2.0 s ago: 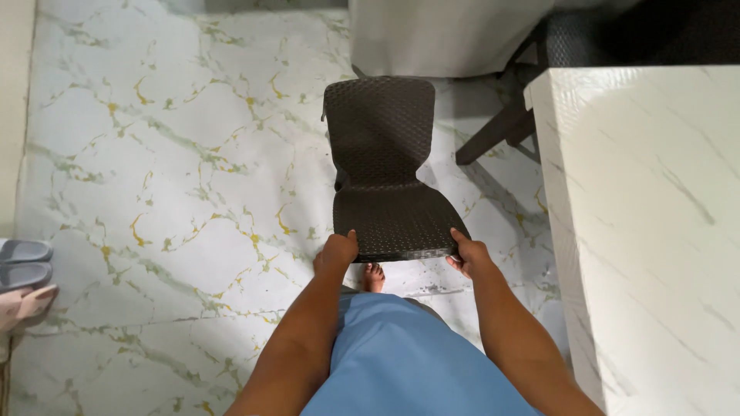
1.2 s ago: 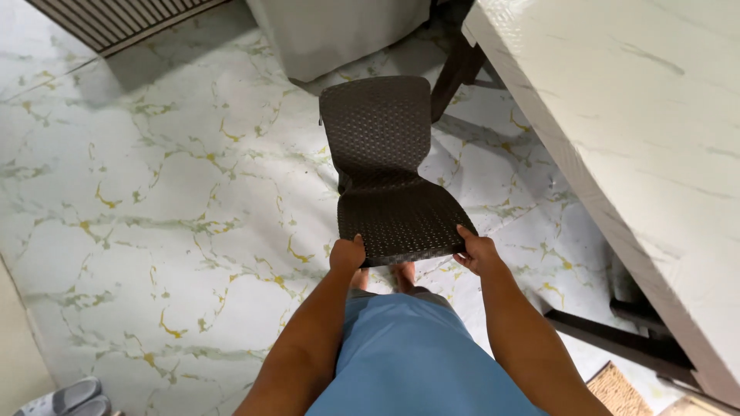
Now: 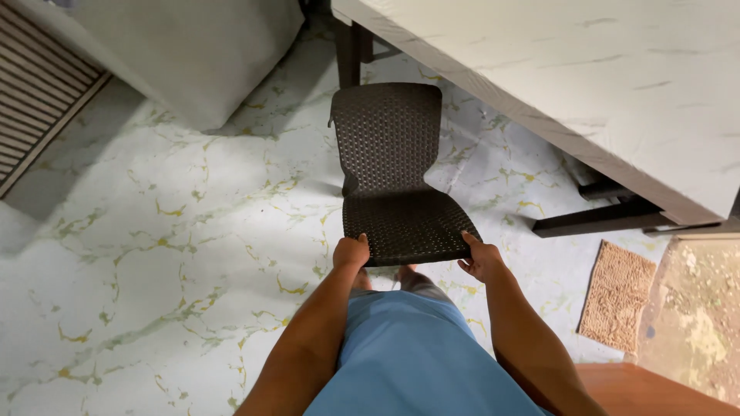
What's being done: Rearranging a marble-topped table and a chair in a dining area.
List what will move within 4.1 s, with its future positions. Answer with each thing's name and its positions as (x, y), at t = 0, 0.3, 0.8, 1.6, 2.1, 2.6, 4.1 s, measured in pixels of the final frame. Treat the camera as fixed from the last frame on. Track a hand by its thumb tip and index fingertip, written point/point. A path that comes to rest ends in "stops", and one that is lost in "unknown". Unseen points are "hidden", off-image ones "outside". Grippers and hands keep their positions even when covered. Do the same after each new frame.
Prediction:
dark brown woven plastic chair: (391, 181) (407, 183) (426, 180) (437, 150) (445, 131) (445, 133) (492, 130)
left hand: (364, 234)/(356, 249) (376, 234)/(365, 247) (389, 219)/(376, 230) (395, 162)/(377, 172) (410, 120)/(393, 131) (415, 108)/(398, 121) (473, 42)/(456, 84)
right hand: (463, 233)/(463, 242) (476, 239)/(475, 249) (489, 242)/(487, 252) (492, 193)/(490, 198) (504, 158)/(502, 163) (503, 157)/(502, 166) (579, 135)/(567, 140)

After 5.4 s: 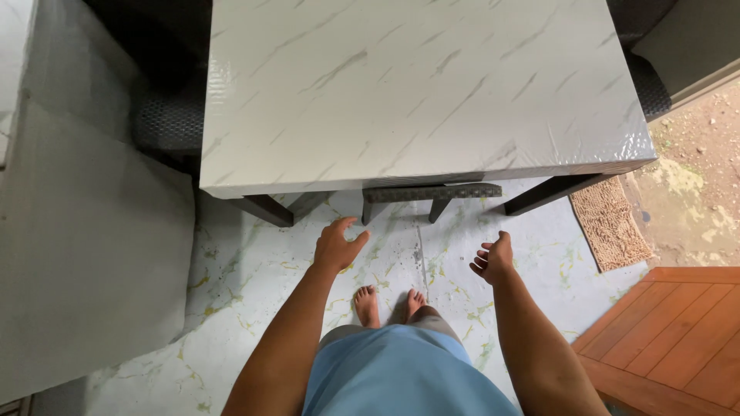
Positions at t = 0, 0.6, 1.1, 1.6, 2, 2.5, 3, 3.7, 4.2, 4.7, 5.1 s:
left hand: (368, 235)/(353, 220) (354, 319)/(337, 289) outside/(287, 409) outside outside outside outside outside outside outside outside
right hand: (499, 234)/(483, 246) (471, 269)/(465, 271) (397, 325)/(401, 320) outside outside outside outside outside outside outside outside

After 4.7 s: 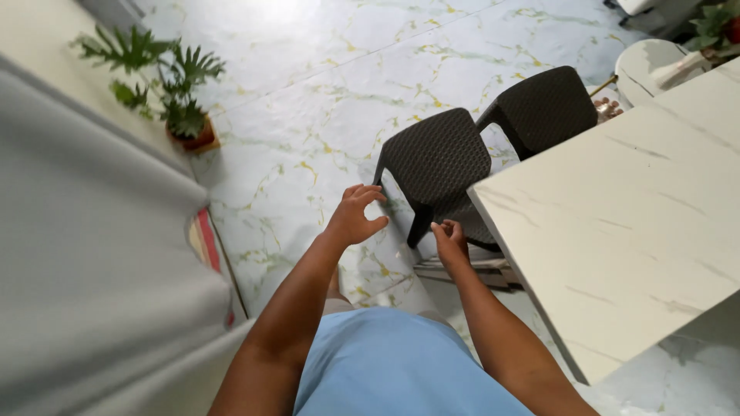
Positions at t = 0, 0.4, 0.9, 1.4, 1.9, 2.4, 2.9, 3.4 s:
left hand: (384, 221)/(383, 200) (339, 144)/(343, 125) (341, 58)/(345, 41) outside outside outside outside outside
right hand: (433, 224)/(443, 221) (406, 169)/(417, 172) (404, 104)/(413, 112) outside outside outside outside outside

